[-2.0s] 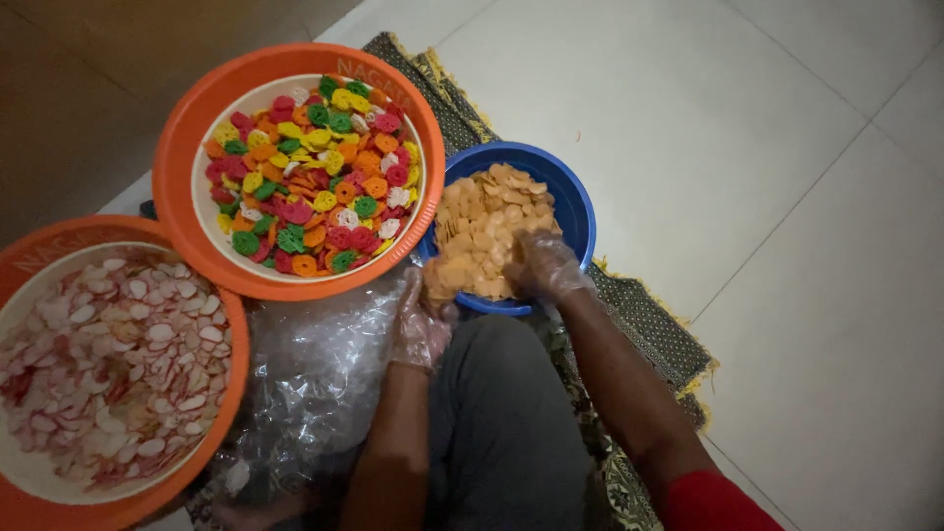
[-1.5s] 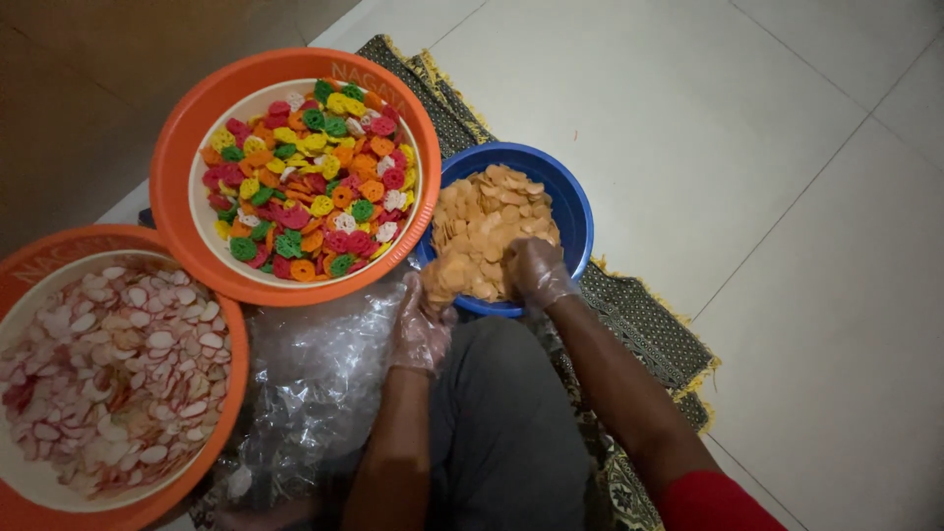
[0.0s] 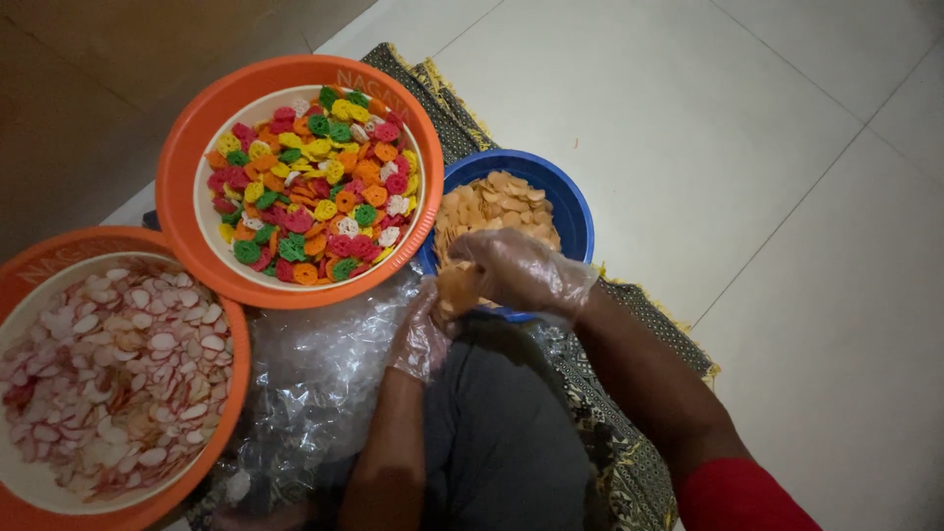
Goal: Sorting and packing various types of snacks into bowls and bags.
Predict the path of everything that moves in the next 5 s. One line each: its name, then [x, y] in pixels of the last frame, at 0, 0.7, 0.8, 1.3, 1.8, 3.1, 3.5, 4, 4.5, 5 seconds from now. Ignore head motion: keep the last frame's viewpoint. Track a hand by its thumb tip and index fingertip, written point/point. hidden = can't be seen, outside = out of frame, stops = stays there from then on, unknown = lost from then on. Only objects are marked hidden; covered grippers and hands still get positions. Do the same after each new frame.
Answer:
small clear plastic bag of tan crackers: [459, 288] [441, 279] [435, 284] [443, 283] [437, 284] [445, 282] [447, 288] [446, 286] [451, 285] [438, 291]
left hand: [439, 281]/[442, 278] [420, 271]/[438, 266] [413, 272]/[436, 265] [414, 264]/[438, 259] [412, 266]/[430, 266] [432, 271]/[429, 272] [427, 275]/[430, 276] [420, 268]/[434, 270] [422, 269]/[440, 274] [408, 273]/[435, 270]
right hand: [466, 281]/[450, 266] [442, 300]/[445, 295] [435, 315]/[438, 305] [451, 283]/[454, 277] [491, 272]/[494, 248] [515, 226]/[529, 244] [468, 264]/[470, 271] [490, 276]/[477, 258] [469, 265]/[470, 263] [455, 279]/[462, 277]

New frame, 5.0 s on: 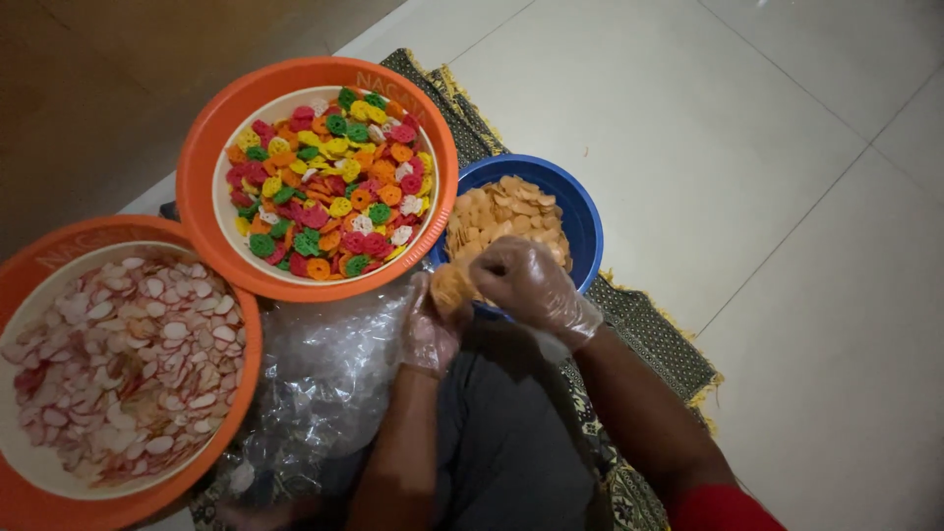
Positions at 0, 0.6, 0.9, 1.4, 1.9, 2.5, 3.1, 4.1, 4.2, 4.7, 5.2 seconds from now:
small clear plastic bag of tan crackers: [451, 289] [429, 290] [390, 328] [261, 447] [252, 455] [249, 472] [267, 446] outside outside outside outside
left hand: [421, 271]/[448, 269] [393, 271]/[422, 266] [372, 332]/[367, 317] [260, 448]/[246, 429] [194, 458]/[208, 457] [251, 462]/[245, 451] [264, 457]/[252, 446] outside outside outside outside
right hand: [470, 276]/[477, 275] [414, 312]/[429, 270] [389, 314]/[380, 305] [242, 423]/[250, 427] [222, 496]/[219, 435] [224, 440]/[230, 446] [229, 453]/[238, 462] outside outside outside outside

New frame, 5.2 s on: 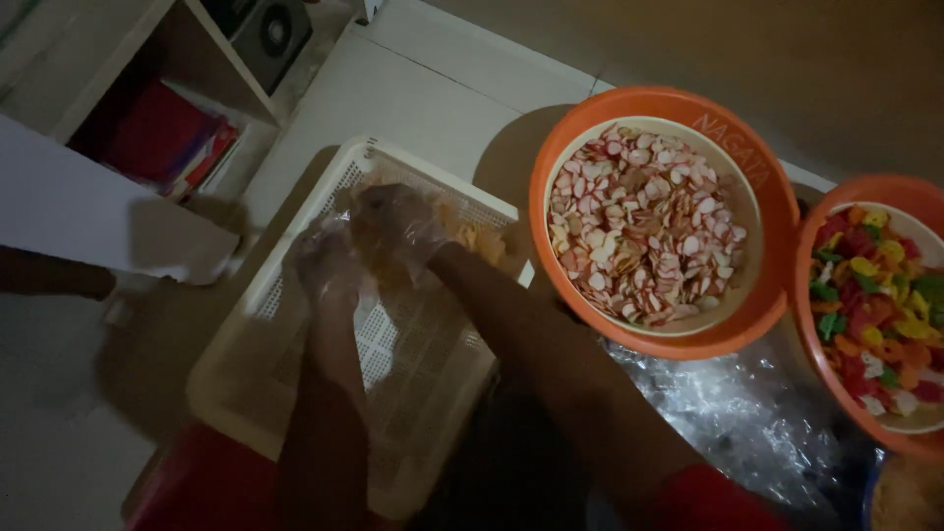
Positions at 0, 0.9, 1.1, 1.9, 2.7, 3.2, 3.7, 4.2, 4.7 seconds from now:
small clear plastic bag of tan crackers: [361, 243] [345, 231] [355, 236] stops
small clear plastic bag: hidden hidden hidden hidden hidden hidden [705, 376] [769, 399] [790, 429]
left hand: [341, 238]/[335, 242] [314, 243]/[312, 241] [292, 297]/[301, 261] [706, 352]/[695, 324] [730, 347]/[706, 333] [720, 347]/[703, 330] [731, 346]/[705, 330] [722, 366]/[705, 350] [710, 390]/[706, 371]
right hand: [357, 204]/[360, 204] [403, 223]/[397, 232] [425, 243]/[416, 227] [830, 423]/[821, 401] [694, 424]/[692, 410] [724, 412]/[718, 375] [712, 404]/[708, 390] [842, 410]/[835, 406] [906, 462]/[906, 469]

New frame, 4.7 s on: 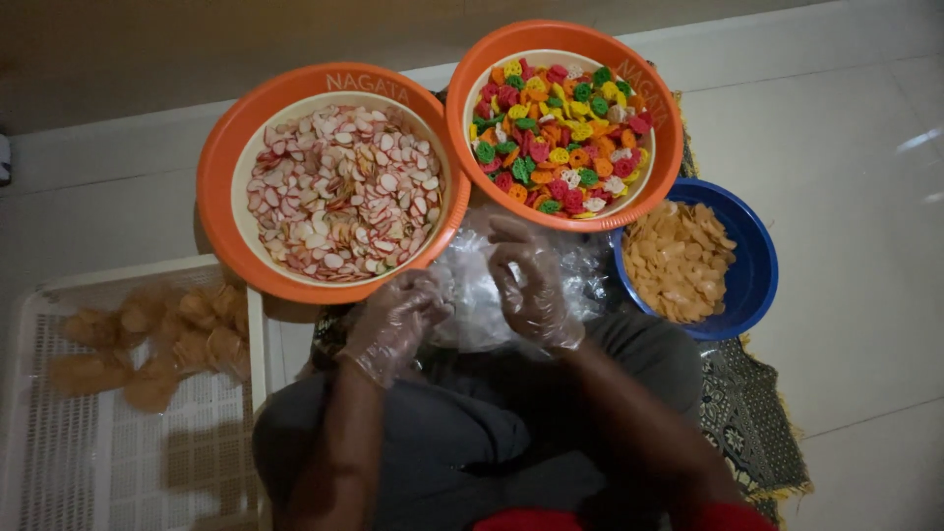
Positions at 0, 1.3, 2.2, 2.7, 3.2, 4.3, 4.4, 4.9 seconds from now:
small clear plastic bag: [466, 283] [466, 270] [468, 272] [460, 279] [459, 275] [532, 265] [547, 263] [600, 259]
left hand: [435, 289]/[429, 276] [415, 254]/[426, 259] [410, 250]/[420, 265] [431, 283]/[429, 269] [404, 254]/[426, 261] [502, 245]/[520, 255] [527, 248]/[537, 255] [611, 246]/[606, 248]
right hand: [487, 262]/[490, 266] [483, 255]/[488, 255] [502, 264]/[507, 275] [497, 295]/[479, 271] [509, 269]/[468, 274] [592, 288]/[583, 258] [624, 276]/[615, 253] [714, 259]/[713, 252]

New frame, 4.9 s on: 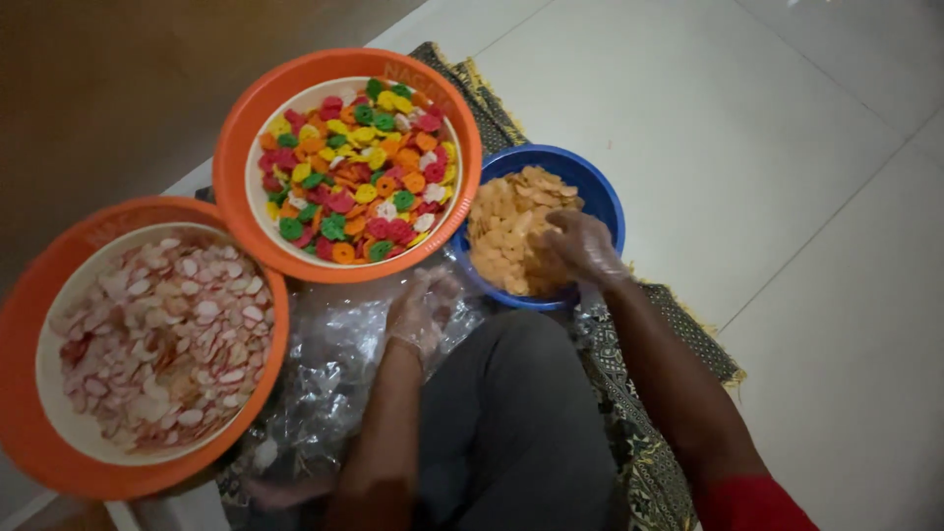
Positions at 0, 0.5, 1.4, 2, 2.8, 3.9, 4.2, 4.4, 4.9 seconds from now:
small clear plastic bag: [437, 288] [450, 270] [458, 270] [475, 264] stops
left hand: [439, 270]/[439, 272] [446, 260]/[449, 264] [446, 260]/[451, 259] [463, 244]/[473, 249] [508, 285]/[502, 280] [470, 244]/[481, 247] [469, 254]/[474, 251] [465, 253]/[474, 249] [464, 248]/[474, 247]
right hand: [545, 229]/[546, 219] [510, 252]/[534, 236] [553, 235]/[560, 228] [537, 243]/[534, 242] [491, 262]/[489, 247] [516, 283]/[534, 258] [534, 260]/[539, 258] [541, 247]/[542, 258] [592, 246]/[566, 208]

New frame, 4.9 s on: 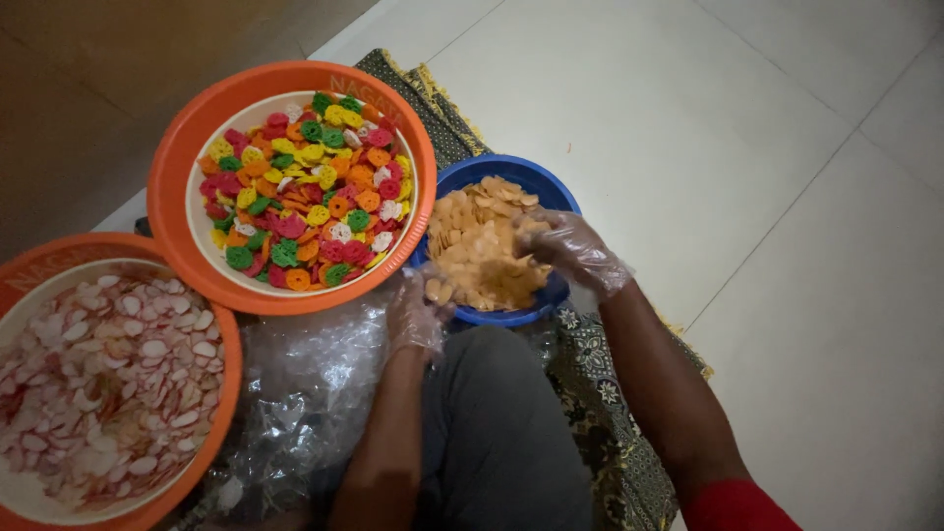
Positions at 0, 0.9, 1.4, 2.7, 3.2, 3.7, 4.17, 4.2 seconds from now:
small clear plastic bag: [437, 288] [457, 288] [455, 279] [441, 275] stops
left hand: [421, 269]/[433, 266] [450, 259]/[455, 262] [435, 261]/[456, 262] [416, 268]/[426, 268] [412, 265]/[421, 268] [414, 270]/[421, 269] stops
right hand: [550, 260]/[524, 220] [455, 283]/[460, 267] [458, 278]/[470, 276] [460, 302]/[472, 274] [487, 280]/[490, 271] [501, 256]/[507, 247] [509, 242]/[515, 233] [506, 245]/[511, 234]

